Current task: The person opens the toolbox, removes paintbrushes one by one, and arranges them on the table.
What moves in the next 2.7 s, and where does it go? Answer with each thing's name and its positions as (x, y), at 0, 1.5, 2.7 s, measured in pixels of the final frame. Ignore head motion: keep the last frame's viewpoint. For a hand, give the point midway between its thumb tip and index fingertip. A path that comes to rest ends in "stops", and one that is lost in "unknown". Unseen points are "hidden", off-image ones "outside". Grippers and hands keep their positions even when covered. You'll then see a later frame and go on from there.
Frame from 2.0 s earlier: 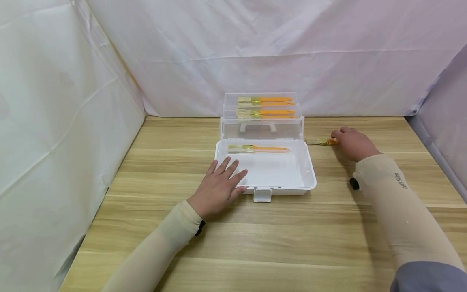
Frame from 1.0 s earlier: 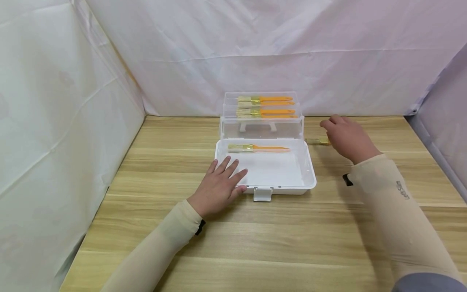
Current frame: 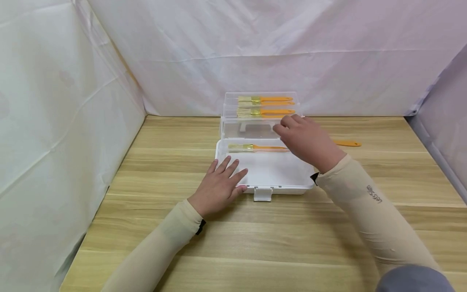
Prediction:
right hand: (285, 134) (270, 142) (269, 141)

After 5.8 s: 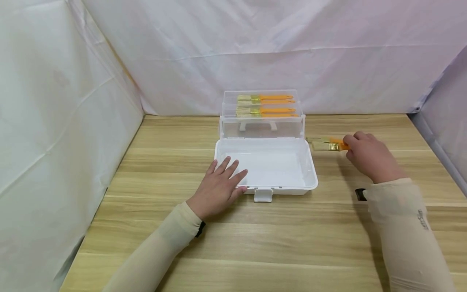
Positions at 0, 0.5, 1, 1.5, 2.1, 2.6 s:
right hand: (350, 148) (342, 153) (342, 153) (343, 154) (335, 129) (297, 110)

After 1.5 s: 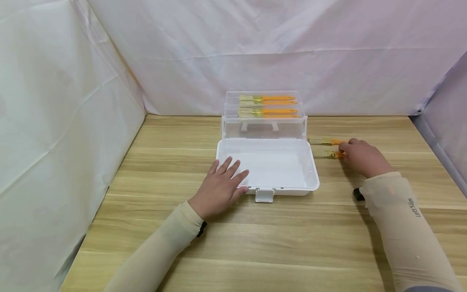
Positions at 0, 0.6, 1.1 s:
right hand: (344, 155) (336, 130) (299, 111)

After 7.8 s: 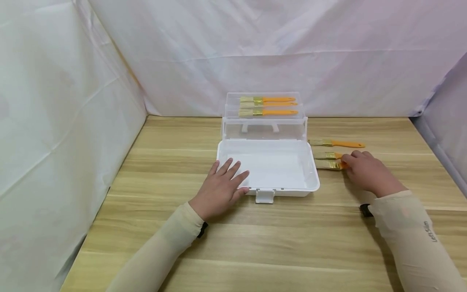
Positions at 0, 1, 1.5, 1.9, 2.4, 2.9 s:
right hand: (347, 167) (351, 166) (343, 145) (326, 128) (300, 113) (282, 111)

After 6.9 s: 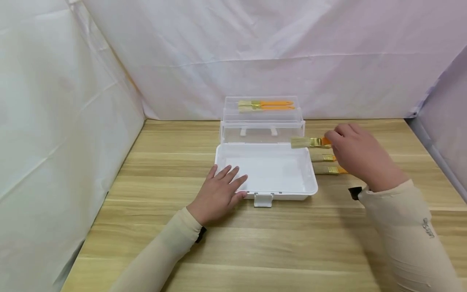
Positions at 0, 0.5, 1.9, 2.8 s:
orange-handled paintbrush: (324, 142) (353, 164) (349, 188) (348, 188)
right hand: (333, 143) (359, 167) (353, 189) unknown

